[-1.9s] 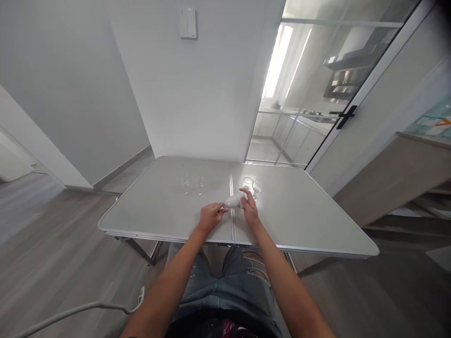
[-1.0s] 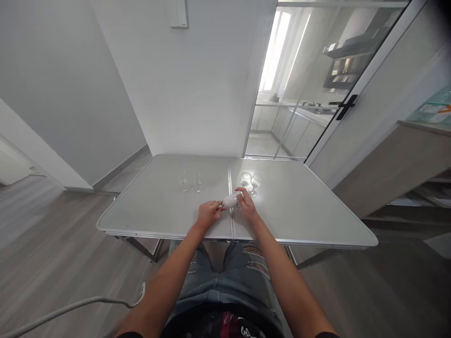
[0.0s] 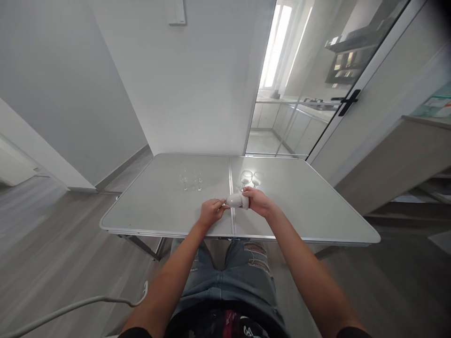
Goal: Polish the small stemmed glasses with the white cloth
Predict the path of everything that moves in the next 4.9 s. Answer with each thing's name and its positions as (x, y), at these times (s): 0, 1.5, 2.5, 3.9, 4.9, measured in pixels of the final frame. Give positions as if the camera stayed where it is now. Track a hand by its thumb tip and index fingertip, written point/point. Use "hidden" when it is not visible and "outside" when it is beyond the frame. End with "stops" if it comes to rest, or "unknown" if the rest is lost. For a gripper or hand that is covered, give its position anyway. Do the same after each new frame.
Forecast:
white cloth: (239, 200) (234, 200) (232, 199) (232, 198) (230, 196)
right hand: (241, 196)/(243, 193) (247, 207)/(247, 206) (247, 204)/(242, 204) (246, 203)/(243, 203) (244, 201)/(245, 196)

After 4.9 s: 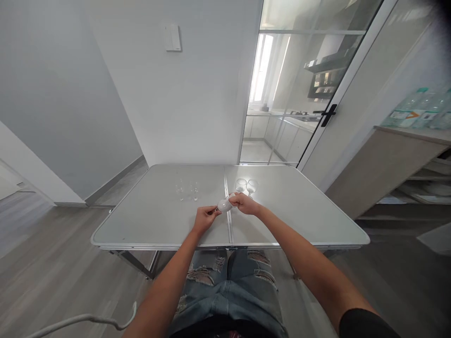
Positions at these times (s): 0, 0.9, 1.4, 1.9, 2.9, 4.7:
small clear stemmed glass: (222, 207) (222, 206) (223, 209) (221, 204) (219, 203) (216, 200)

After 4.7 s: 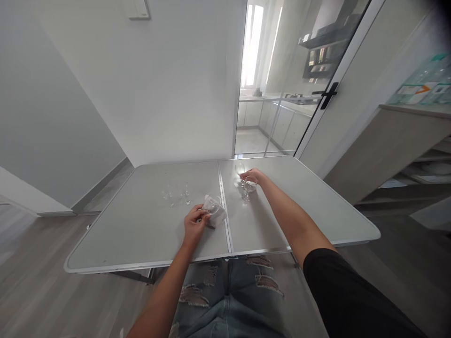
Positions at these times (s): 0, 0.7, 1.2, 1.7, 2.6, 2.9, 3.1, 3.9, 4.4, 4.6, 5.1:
white cloth: (215, 213) (215, 211) (213, 212) (214, 212) (205, 201) (202, 209) (203, 206) (208, 198) (219, 199) (223, 199) (205, 203)
small clear stemmed glass: (209, 207) (210, 206) (209, 206) (210, 208) (207, 203) (209, 210) (214, 207) (217, 207) (219, 207) (220, 204) (216, 206)
small clear stemmed glass: (247, 190) (261, 192) (258, 193) (262, 198) stops

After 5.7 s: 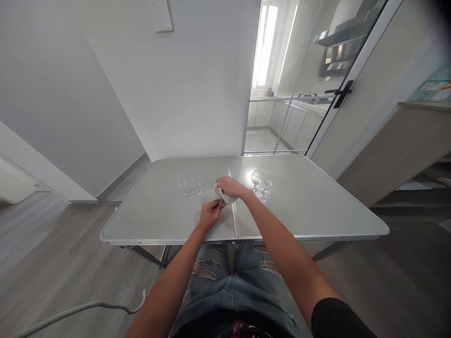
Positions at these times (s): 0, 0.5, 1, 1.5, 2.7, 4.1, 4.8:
white cloth: (225, 194) (224, 194) (216, 206) (223, 206) (222, 213) (219, 211) (217, 212)
small clear stemmed glass: (221, 194) (221, 194) (217, 190) (219, 189) (212, 196) stops
left hand: (223, 204)/(222, 211) (219, 200)/(220, 205) (216, 197)/(218, 200) (219, 199)/(220, 198) (210, 197)/(211, 189) (210, 197)/(209, 187) (207, 196)/(210, 188)
right hand: (218, 185)/(221, 189) (227, 185)/(227, 189) (218, 202)/(215, 200) (221, 199)/(221, 197) (219, 207)/(217, 209) (221, 197)/(220, 200) (217, 201)/(214, 205)

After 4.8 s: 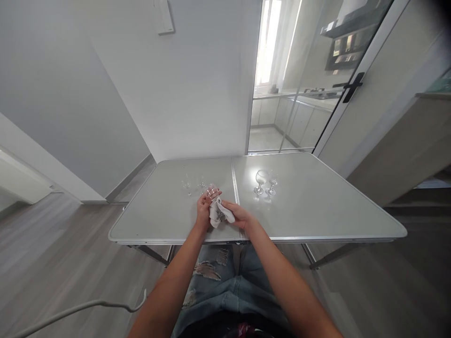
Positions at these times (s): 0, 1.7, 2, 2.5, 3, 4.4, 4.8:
white cloth: (220, 212) (225, 200) (226, 201) (226, 199) (224, 200) stops
left hand: (210, 196)/(213, 188) (218, 201)/(209, 187) (215, 199)/(205, 187) (212, 196)/(201, 187) stops
right hand: (220, 201)/(217, 205) (228, 196)/(225, 197) (228, 198)/(226, 200) (226, 199)/(223, 198) (226, 201)/(223, 200) (225, 205)/(224, 206) (225, 205)/(223, 205)

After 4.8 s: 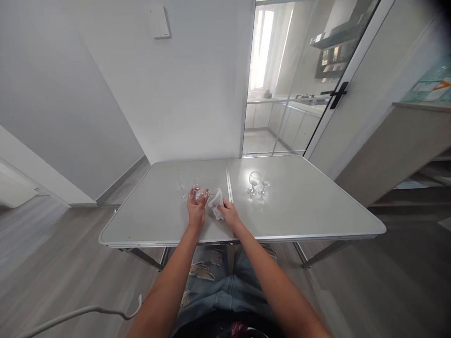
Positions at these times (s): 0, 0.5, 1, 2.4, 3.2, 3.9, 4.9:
white cloth: (216, 204) (218, 205) (219, 204) (219, 206) hidden hidden (290, 198)
small clear stemmed glass: (202, 195) (202, 195) (202, 196) (218, 198) (279, 190) stops
left hand: (204, 197)/(196, 189) (204, 197)/(196, 188) (204, 198)/(197, 188) (215, 207)/(215, 191) (226, 207)/(220, 217) (227, 207)/(220, 217) (205, 193)/(194, 190)
right hand: (219, 206)/(217, 207) (220, 207)/(218, 208) (223, 208)/(220, 208) (220, 204)/(218, 204) (280, 188)/(280, 189) (274, 188)/(275, 187) (289, 200)/(295, 192)

